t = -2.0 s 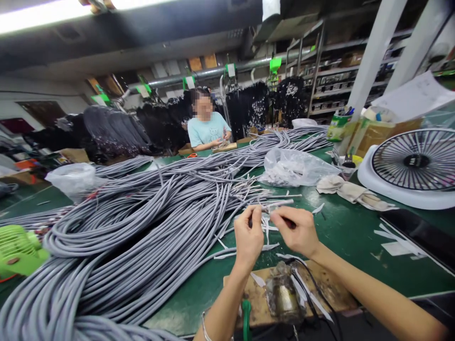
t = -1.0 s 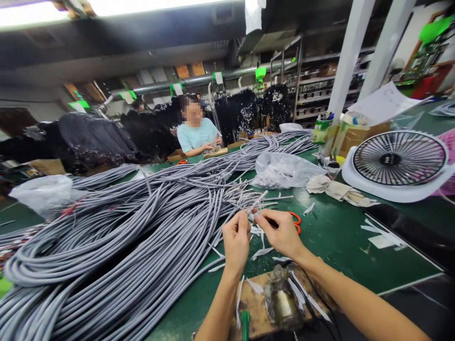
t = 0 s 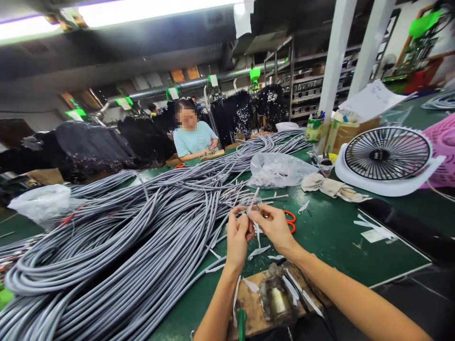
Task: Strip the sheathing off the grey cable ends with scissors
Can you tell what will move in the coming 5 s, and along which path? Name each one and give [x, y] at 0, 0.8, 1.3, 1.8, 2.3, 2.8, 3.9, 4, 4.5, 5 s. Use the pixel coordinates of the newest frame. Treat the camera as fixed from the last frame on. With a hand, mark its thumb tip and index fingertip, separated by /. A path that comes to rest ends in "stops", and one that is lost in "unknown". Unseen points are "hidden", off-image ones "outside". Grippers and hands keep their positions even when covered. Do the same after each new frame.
grey cable: [250, 209] [257, 213] [236, 198] [257, 207] [258, 212] [259, 213] [253, 214] stops
thin dark metal pick: hidden hidden hidden hidden [275, 199] [290, 201] hidden hidden hidden hidden
left hand: [246, 213]/[246, 210] [257, 219]/[256, 222] [241, 197]/[241, 206] [258, 211]/[259, 217] [254, 221]/[257, 220] [257, 221]/[259, 221] [249, 220]/[252, 218] stops
right hand: [248, 212]/[249, 212] [255, 213]/[259, 217] [257, 200]/[260, 205] [260, 204]/[259, 203] [265, 208]/[257, 201] [270, 200]/[276, 189] [263, 215]/[261, 216] [262, 216]/[261, 218] [262, 216]/[262, 217] [264, 214]/[263, 215]

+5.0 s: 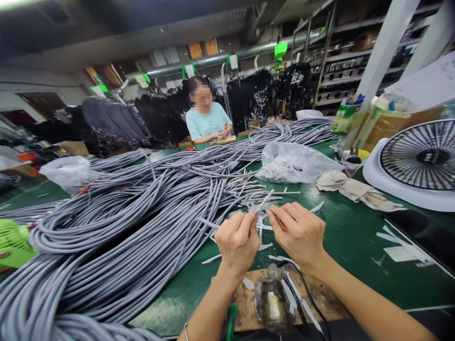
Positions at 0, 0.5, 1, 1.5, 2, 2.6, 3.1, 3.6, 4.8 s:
grey cable: [259, 210] [260, 212] [255, 211] [261, 206] [262, 207] [265, 218] [270, 220] [262, 221] [267, 214]
thin dark metal pick: hidden hidden hidden hidden [288, 217] [282, 215] [304, 203] [287, 216] [291, 216]
left hand: [255, 216]/[256, 217] [255, 217]/[257, 219] [255, 216]/[257, 220] [260, 214]/[259, 209] [261, 210]/[266, 213] [257, 214]/[260, 220] [264, 217]/[268, 218] [252, 214]/[254, 221] [268, 218]/[269, 218]
right hand: [270, 212]/[270, 212] [268, 214]/[267, 216] [260, 250]/[257, 253] [268, 209]/[271, 194] [263, 218]/[272, 199] [268, 214]/[270, 204] [275, 202]/[278, 204] [261, 217]/[264, 218] [268, 213]/[271, 226]

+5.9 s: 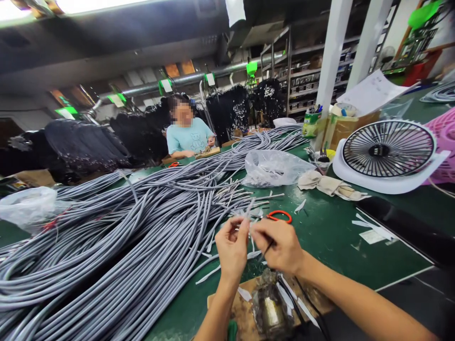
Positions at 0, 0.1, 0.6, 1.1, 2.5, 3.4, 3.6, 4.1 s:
grey cable: [247, 214] [243, 213] [250, 216] [251, 217] [254, 219] [248, 218] [253, 220] [256, 219]
thin dark metal pick: [267, 249] [260, 276] hidden hidden hidden hidden hidden [283, 213]
left hand: [249, 220]/[250, 223] [245, 218]/[246, 221] [249, 222]/[249, 225] [252, 223]/[251, 226] [257, 224]/[249, 217] [250, 222]/[248, 215] [256, 225]/[250, 219] [255, 225]/[245, 221]
right hand: [255, 234]/[251, 240] [252, 243]/[247, 249] [259, 213]/[258, 215] [258, 217]/[257, 219] [255, 214]/[255, 213] [256, 215]/[257, 225] [265, 206]/[264, 214] [255, 221]/[256, 202]

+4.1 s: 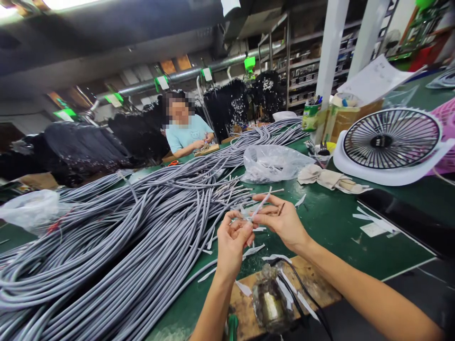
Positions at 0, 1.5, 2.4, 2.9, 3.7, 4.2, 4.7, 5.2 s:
grey cable: [253, 216] [235, 224] [245, 221] [249, 219] [254, 224] stops
left hand: [251, 222]/[242, 218] [235, 215]/[240, 217] [246, 227]/[235, 233] [250, 226]/[233, 215] [252, 227]/[237, 221] [255, 227]/[244, 212] [255, 228]/[245, 208] [255, 228]/[251, 212]
right hand: [251, 219]/[253, 199] [248, 226]/[250, 230] [266, 204]/[267, 209] [270, 210]/[272, 208] [260, 212]/[265, 220] [257, 212]/[263, 221] [259, 213]/[264, 220] [257, 213]/[260, 222]

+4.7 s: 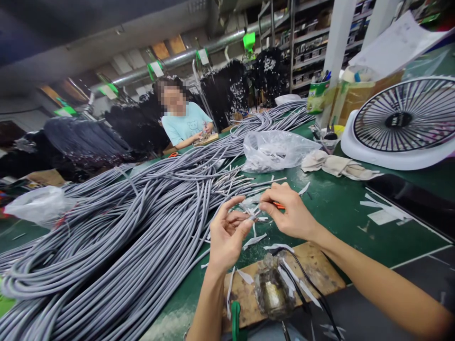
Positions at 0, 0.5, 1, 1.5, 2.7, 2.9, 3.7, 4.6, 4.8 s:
grey cable: [254, 217] [253, 215] [258, 214] [256, 216] [245, 224] [237, 226] [245, 203] [243, 219] [241, 213]
thin dark metal pick: hidden hidden hidden hidden hidden hidden hidden [291, 232] [296, 222]
left hand: [254, 220]/[244, 199] [255, 220]/[251, 203] [257, 218]/[260, 211] [251, 211]/[256, 214] [239, 204]/[243, 214] [232, 211]/[235, 210] [247, 213]/[244, 198] [243, 220]/[235, 225] [235, 222]/[241, 232]
right hand: [259, 204]/[265, 211] [256, 204]/[260, 214] [267, 189]/[271, 201] [266, 191]/[265, 195] [243, 224]/[246, 227] [240, 231]/[245, 235] [268, 197]/[267, 202] [271, 214]/[275, 204] [264, 230]/[283, 215]

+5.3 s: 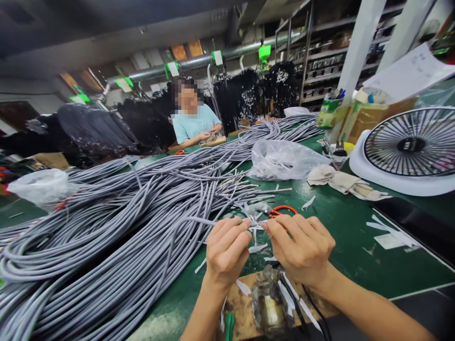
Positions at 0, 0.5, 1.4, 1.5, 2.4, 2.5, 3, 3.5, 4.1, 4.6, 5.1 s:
grey cable: [253, 224] [253, 227] [250, 225] [251, 225] [253, 225] [256, 223] [264, 225] [252, 219] [252, 224] [260, 215] [258, 217]
left hand: [243, 232]/[255, 240] [244, 228]/[252, 240] [247, 227]/[244, 234] [247, 229]/[244, 238] [260, 227]/[256, 222] [263, 227]/[261, 224] [271, 229]/[270, 229] [250, 215]/[249, 223] [246, 214]/[246, 224] [257, 219]/[257, 220] [263, 225]/[258, 206]
right hand: [268, 224]/[269, 227] [266, 218]/[271, 225] [265, 223]/[269, 228] [266, 223]/[269, 229] [267, 214]/[271, 223] [267, 214]/[270, 222] [271, 213]/[270, 220] [268, 206]/[265, 192] [253, 222]/[257, 203] [264, 209]/[269, 197] [258, 217]/[261, 199]

